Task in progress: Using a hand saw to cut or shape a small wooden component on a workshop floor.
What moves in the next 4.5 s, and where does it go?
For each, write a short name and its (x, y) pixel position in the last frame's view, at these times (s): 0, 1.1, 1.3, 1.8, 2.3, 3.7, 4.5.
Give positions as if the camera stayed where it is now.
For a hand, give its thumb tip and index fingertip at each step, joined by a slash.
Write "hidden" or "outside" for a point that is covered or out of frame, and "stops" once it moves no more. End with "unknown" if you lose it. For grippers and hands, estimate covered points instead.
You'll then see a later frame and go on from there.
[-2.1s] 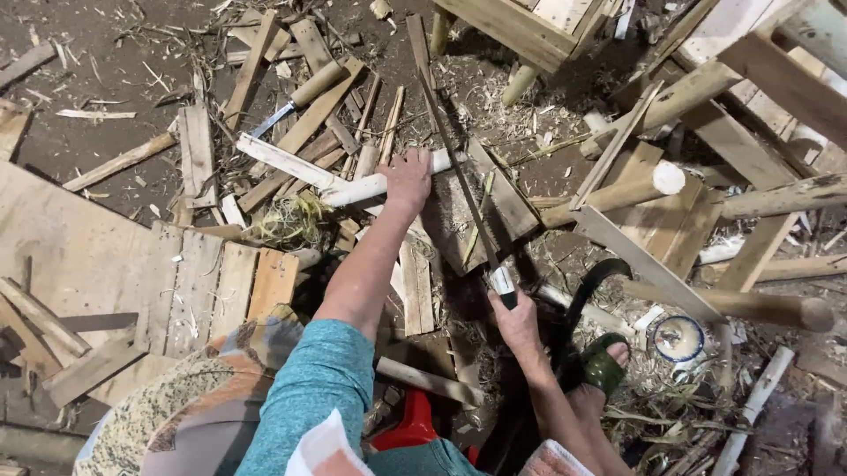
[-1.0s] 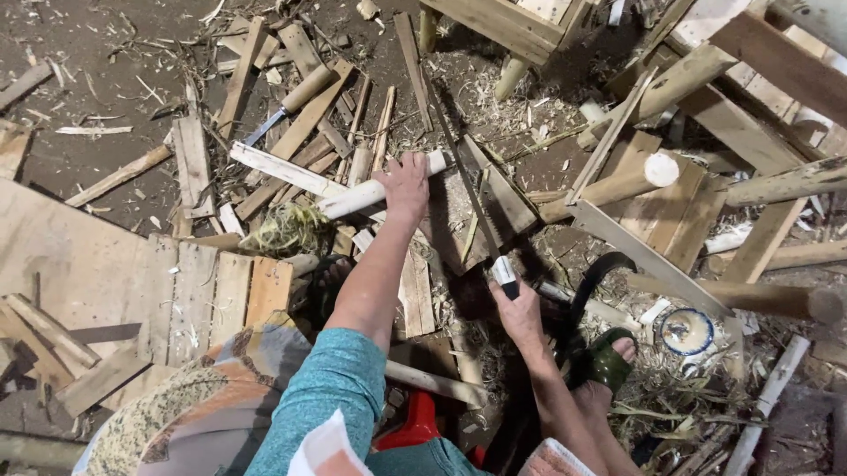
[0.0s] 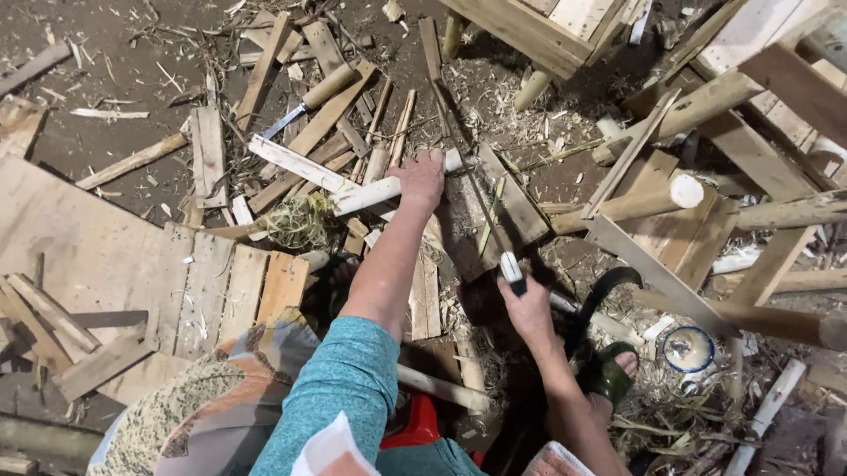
hand saw with black and white handle: (482, 201) (487, 210) (471, 176) (472, 178) (474, 186) (470, 176) (474, 183)
right hand: (498, 280)/(506, 291) (501, 297)/(508, 301) (485, 253)/(493, 258) (485, 255)/(492, 257) (485, 265)/(491, 268) (485, 260)/(492, 257) (490, 270)/(497, 273)

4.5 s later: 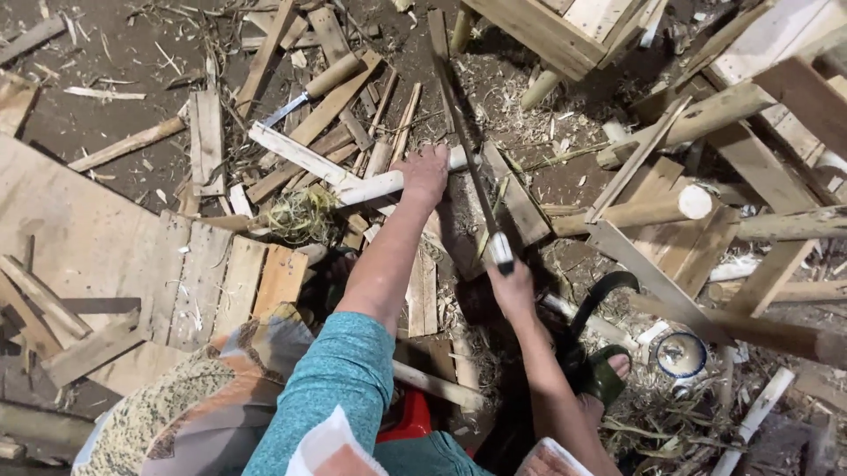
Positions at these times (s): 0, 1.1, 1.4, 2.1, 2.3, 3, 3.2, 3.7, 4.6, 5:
hand saw with black and white handle: (476, 180) (472, 167) (481, 196) (474, 176) (489, 215) (489, 224) (486, 213) stops
right hand: (489, 268)/(496, 271) (482, 250)/(486, 253) (490, 280)/(497, 284) (483, 266)/(487, 269) (507, 301)/(511, 309) (503, 312)/(515, 300) (501, 298)/(508, 295) (494, 298)/(506, 293) (499, 298)/(505, 301) (493, 295)/(500, 295)

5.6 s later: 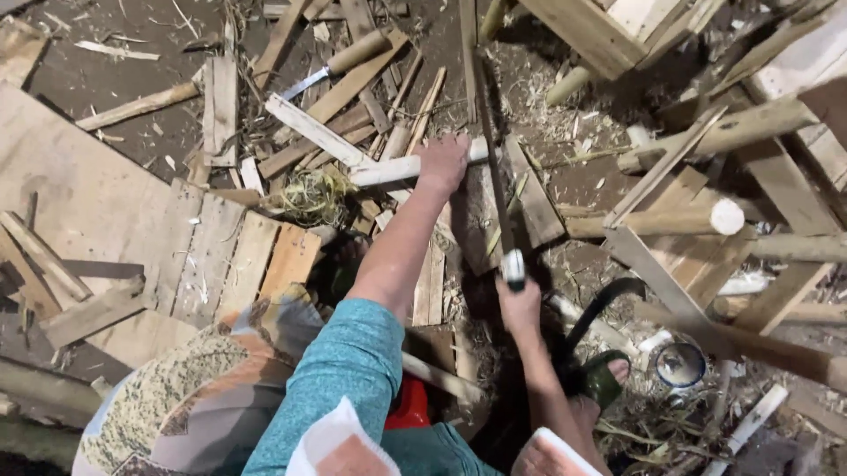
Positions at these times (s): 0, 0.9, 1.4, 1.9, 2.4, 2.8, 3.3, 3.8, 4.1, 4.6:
hand saw with black and white handle: (499, 196) (499, 205) (497, 202) (497, 194) (520, 202) (506, 206) (500, 208) (496, 205) stops
peeled white wooden stick: (416, 165) (412, 167) (414, 168) (415, 169) (411, 172) (409, 190) (407, 172) (408, 193) (408, 196) (413, 181)
left hand: (457, 152)/(458, 152) (454, 152)/(455, 152) (454, 155)/(455, 154) (456, 155)/(458, 153) (455, 157)/(454, 154) (452, 185)/(457, 173) (447, 175)/(454, 167) (466, 187)/(455, 162) (455, 177)/(457, 153) (459, 169)/(458, 152)

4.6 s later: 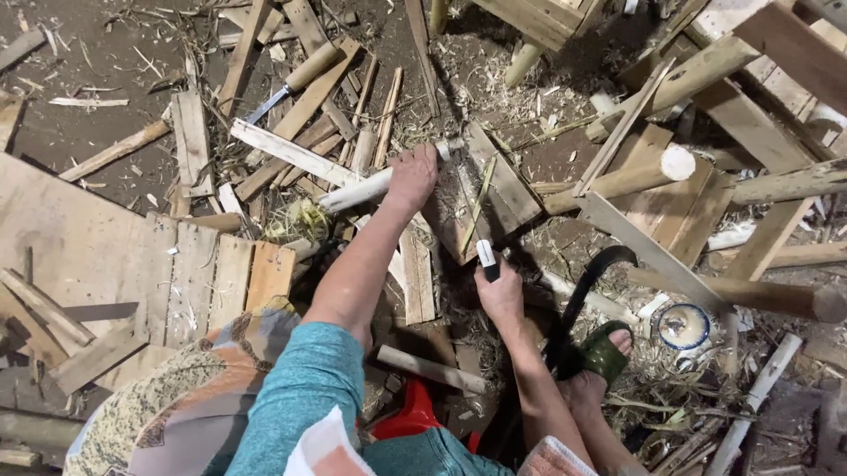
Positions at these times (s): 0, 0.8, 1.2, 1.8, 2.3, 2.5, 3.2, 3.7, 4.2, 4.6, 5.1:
hand saw with black and white handle: (464, 188) (465, 191) (466, 197) (454, 166) (463, 171) (463, 175) (460, 169) (472, 187) (474, 192) (474, 190) (492, 206)
peeled white wooden stick: (385, 181) (382, 185) (384, 186) (385, 187) (387, 185) (389, 185) (387, 185) (392, 185) (391, 183) (390, 182) (397, 200)
left hand: (429, 162)/(426, 146) (429, 159)/(428, 156) (426, 160)/(426, 154) (428, 157)/(427, 156) (430, 157)/(429, 156) (433, 156)/(431, 155) (434, 157)/(431, 156) (436, 160)/(433, 156) (439, 159)/(433, 156) (437, 158)/(434, 154) (438, 182)/(439, 169)
right hand: (477, 271)/(485, 262) (483, 272)/(491, 272) (487, 275)/(494, 268) (472, 247)/(479, 249) (483, 258)/(488, 254) (481, 257)/(487, 255) (477, 254)/(484, 254) (488, 265)/(498, 258) (488, 274)/(498, 263) (485, 272)/(493, 266) (502, 302)/(508, 305)

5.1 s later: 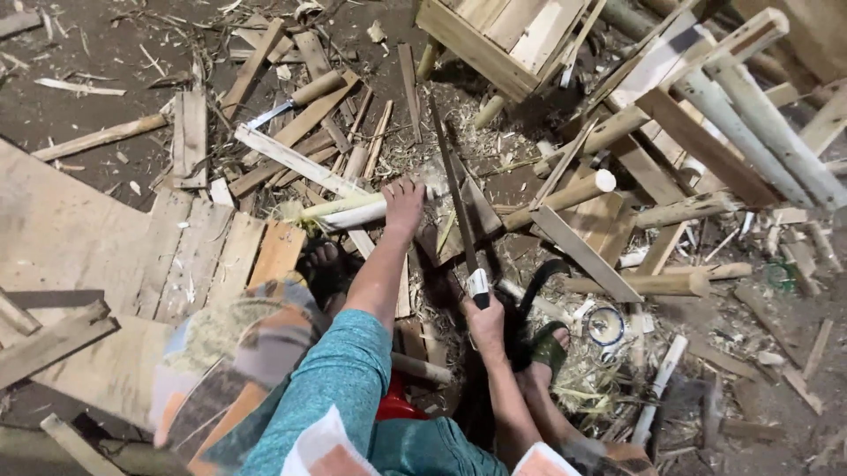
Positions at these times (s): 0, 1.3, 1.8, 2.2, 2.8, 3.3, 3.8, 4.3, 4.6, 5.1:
hand saw with black and white handle: (462, 218) (472, 237) (472, 218) (471, 214) (468, 219) (465, 219) (457, 241) (453, 227) stops
peeled white wooden stick: (379, 210) (377, 247) (375, 211) (376, 204) (382, 215) (381, 209) (386, 206) stops
left hand: (415, 198)/(417, 188) (417, 233)/(415, 218) (420, 211)/(424, 206) (422, 198)/(423, 195) (422, 215)/(427, 199) (424, 210)/(425, 204) (426, 204)/(428, 201) (427, 197)/(429, 197) stops
right hand: (467, 299)/(471, 303) (476, 326)/(479, 334) (468, 299)/(473, 308) (471, 295)/(473, 304) (463, 297)/(467, 304) (462, 295)/(468, 297) (457, 310)/(466, 308) (453, 300)/(464, 295) (455, 297)/(467, 289) (464, 301)/(476, 291)

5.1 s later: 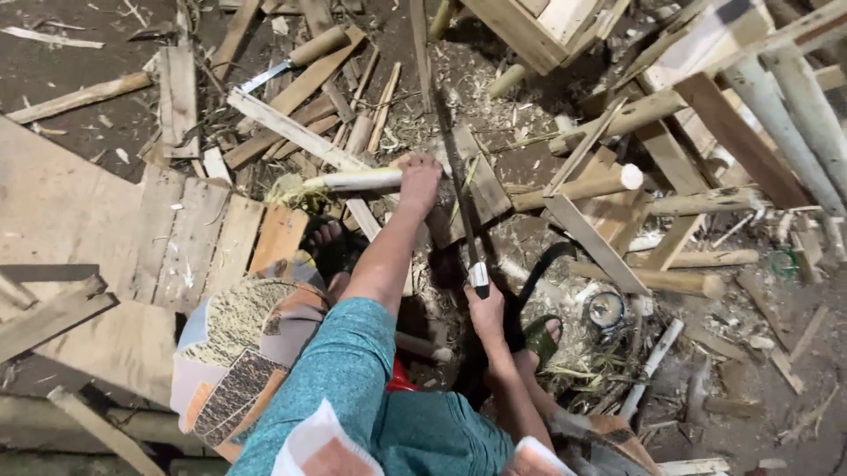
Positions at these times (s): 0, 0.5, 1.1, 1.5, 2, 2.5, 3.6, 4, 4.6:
hand saw with black and white handle: (463, 212) (520, 241) (515, 248) stops
peeled white wooden stick: (385, 178) (395, 181) (453, 179) (428, 220) (418, 254) stops
curved black billhook knife: (527, 286) (527, 286) (527, 286) (527, 286) (528, 300) (522, 300) (553, 314) (544, 311) (557, 261)
pale green stalk with frayed end: (318, 184) (318, 184) (318, 184) (318, 184) (386, 186) (383, 184) (385, 169) (385, 170) (386, 185)
left hand: (433, 171)/(435, 169) (434, 173)/(440, 170) (468, 182)/(462, 161) (443, 211)/(429, 207) (386, 172)/(379, 188) (375, 172)/(365, 180) (377, 158)/(363, 160) (377, 162)/(371, 174) (510, 301)/(492, 293)
right hand: (468, 286)/(480, 275) (493, 315)/(505, 303) (478, 310)/(496, 305) (477, 314)/(496, 309) (513, 314)/(538, 313) (506, 320)/(525, 318) (536, 324)/(534, 327) (520, 329)/(515, 333) (540, 289)/(526, 301)

